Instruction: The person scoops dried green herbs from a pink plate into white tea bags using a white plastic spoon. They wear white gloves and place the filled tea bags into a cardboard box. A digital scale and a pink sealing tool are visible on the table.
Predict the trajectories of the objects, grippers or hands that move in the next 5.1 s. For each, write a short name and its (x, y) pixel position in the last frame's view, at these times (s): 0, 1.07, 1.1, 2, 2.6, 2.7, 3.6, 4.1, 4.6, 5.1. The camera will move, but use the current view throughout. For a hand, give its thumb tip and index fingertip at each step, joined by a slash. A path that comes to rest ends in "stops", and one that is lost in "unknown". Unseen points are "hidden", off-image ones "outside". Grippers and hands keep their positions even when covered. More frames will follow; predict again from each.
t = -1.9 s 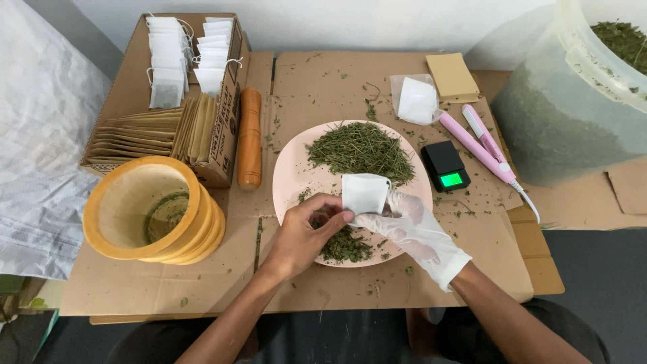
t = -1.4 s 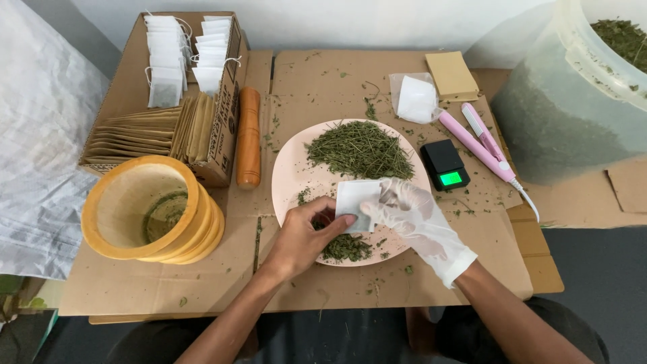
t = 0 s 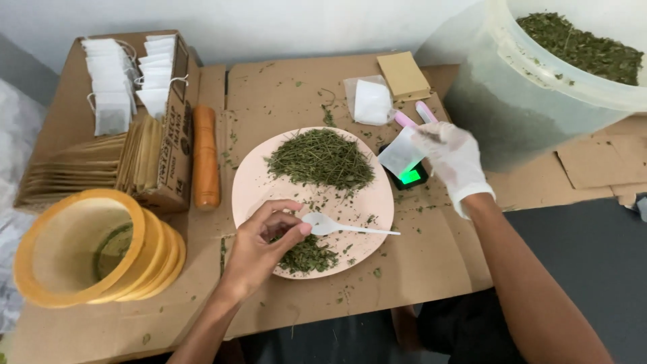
filled white tea bag: (401, 153) (400, 153) (400, 153) (228, 135) (120, 88) (126, 91) (150, 104) (150, 103) (157, 103) (157, 103)
left hand: (306, 231)/(299, 209) (301, 232)/(303, 210) (301, 232)/(303, 210) (240, 221)/(259, 202) (137, 91)/(123, 101) (137, 93)/(130, 101) (145, 109)/(143, 112) (142, 114)/(137, 115) (138, 93)/(132, 97) (336, 154)/(337, 146)
right hand: (405, 133)/(414, 128) (418, 141)/(426, 112) (418, 138)/(421, 105) (258, 114)/(248, 76) (140, 73)/(119, 68) (144, 74)/(123, 73) (157, 94)/(162, 92) (162, 83)/(164, 79) (208, 86)/(213, 81) (352, 159)/(355, 149)

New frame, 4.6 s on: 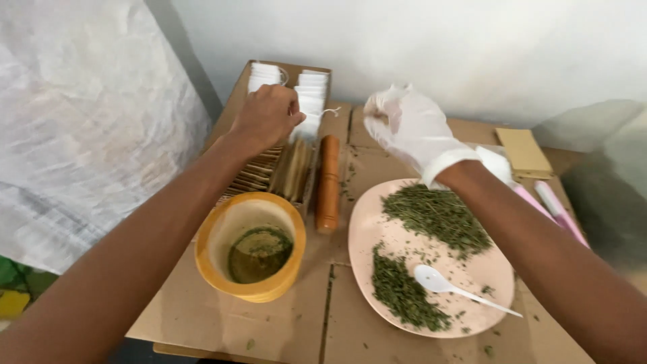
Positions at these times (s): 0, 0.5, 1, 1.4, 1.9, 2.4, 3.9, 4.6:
white drawstring tea bag: hidden hidden hidden hidden (507, 179) (471, 244) (444, 263) (446, 270)
left hand: (298, 114)/(292, 116) (454, 211)/(454, 204) (474, 181)/(474, 175) (468, 178)/(470, 174) (477, 190)/(491, 167) (455, 241)/(454, 239) (450, 273)/(450, 266) (452, 277)/(457, 270)
right hand: (365, 123)/(368, 120) (465, 220)/(466, 210) (485, 186)/(481, 178) (484, 186)/(483, 185) (528, 184)/(526, 182) (475, 233)/(473, 223) (466, 292)/(453, 275) (450, 276)/(451, 266)

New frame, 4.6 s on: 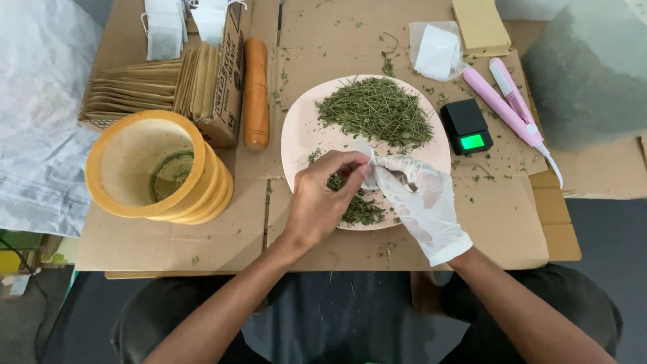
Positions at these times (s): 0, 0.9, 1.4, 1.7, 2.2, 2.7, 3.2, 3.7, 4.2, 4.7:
white drawstring tea bag: (366, 164) (367, 175) (364, 177) (368, 179) (375, 191) (376, 195) (376, 194) (314, 148) (316, 160) (311, 164)
white plastic spoon: hidden hidden hidden hidden hidden hidden hidden (390, 184) (400, 156) (398, 164)
left hand: (368, 169)/(374, 161) (363, 171)/(373, 163) (358, 165)/(372, 158) (360, 169)/(376, 162) (371, 180)/(389, 173) (370, 182)/(391, 175) (390, 211)/(389, 170) (330, 154)/(326, 129) (333, 165)/(322, 141) (329, 174)/(315, 144)
right hand: (372, 169)/(376, 160) (376, 177)/(412, 201) (376, 180)/(380, 166) (375, 179)/(378, 164) (368, 184)/(369, 168) (368, 193)/(365, 176) (365, 199)/(360, 183) (402, 195)/(403, 173) (405, 171)/(401, 159) (414, 187)/(401, 170)

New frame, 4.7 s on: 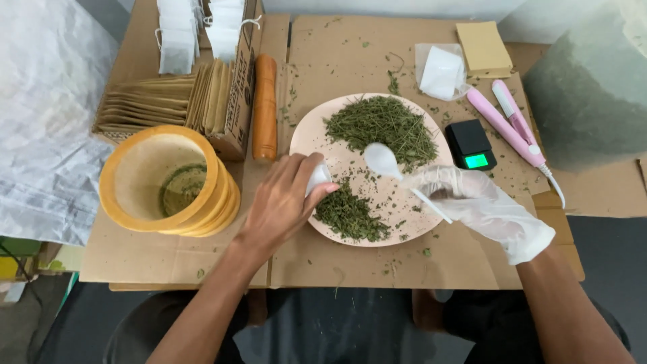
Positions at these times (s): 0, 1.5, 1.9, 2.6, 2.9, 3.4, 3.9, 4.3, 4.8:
white drawstring tea bag: (318, 178) (332, 179) stops
white plastic spoon: (403, 180) (397, 184) (401, 175) (397, 185) (392, 187) (392, 188) (398, 180) (393, 187) (406, 173)
left hand: (337, 189)/(323, 159) (352, 192)/(337, 159) stops
right hand: (420, 203)/(407, 186) (413, 178)/(410, 173) (419, 174)/(412, 169) (425, 186)/(418, 172) (412, 194)/(409, 179) (418, 196)/(410, 184) (419, 184)/(417, 170) (419, 197)/(415, 181) (429, 175)/(428, 163)

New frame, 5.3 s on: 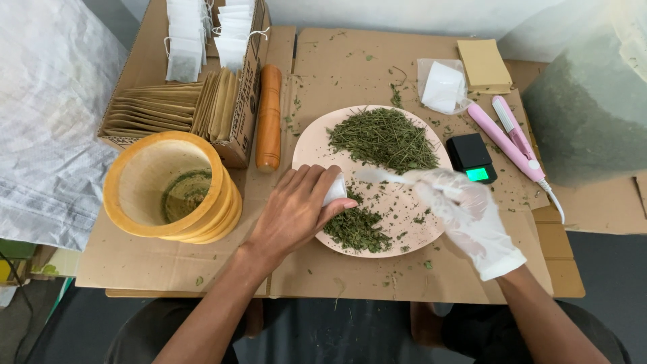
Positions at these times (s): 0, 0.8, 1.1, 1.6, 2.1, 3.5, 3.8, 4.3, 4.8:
white plastic spoon: (393, 178) (393, 175) (396, 178) (403, 178) (388, 179) (394, 174) (410, 173) (393, 172) (395, 170)
right hand: (420, 187)/(420, 175) (412, 188)/(412, 174) (408, 191)/(412, 181) (424, 183)/(427, 176) (408, 192)/(407, 180) (404, 188)/(404, 179) (416, 180)/(420, 170) (414, 186)/(415, 176) (415, 180)/(410, 170)

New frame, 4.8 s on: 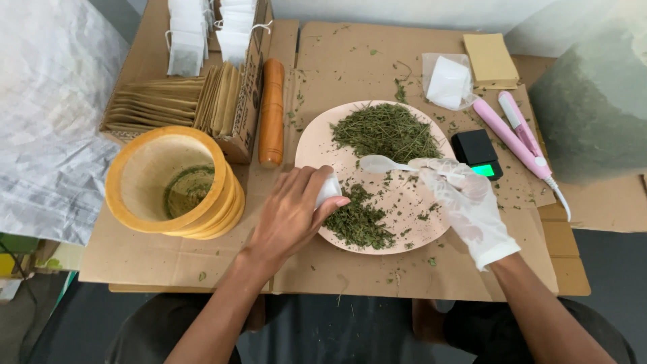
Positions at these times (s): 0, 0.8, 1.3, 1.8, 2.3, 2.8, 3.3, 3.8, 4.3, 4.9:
white drawstring tea bag: (329, 190) (333, 184) (356, 198) (355, 193) (342, 183) (343, 182) (356, 191) (362, 191) (345, 184) (348, 187)
white plastic spoon: (398, 167) (403, 178) (397, 189) (397, 212) (432, 185) (411, 189) (413, 180) (395, 203) (433, 187) (411, 207)
left hand: (348, 203)/(333, 170) (353, 206)/(338, 164) (374, 225)/(361, 180) (377, 214)/(359, 162) (364, 202)/(347, 157) (366, 209)/(348, 159) (373, 213)/(360, 171) (376, 209)/(365, 169) (363, 204)/(343, 163) (363, 206)/(353, 167)
right hand: (418, 177)/(413, 167) (428, 165)/(422, 168) (421, 180)/(412, 184) (416, 232)/(403, 213) (448, 166)/(445, 169) (434, 173)/(422, 180) (448, 164)/(439, 165) (416, 217)/(406, 211) (463, 171)/(451, 177) (425, 183)/(426, 191)

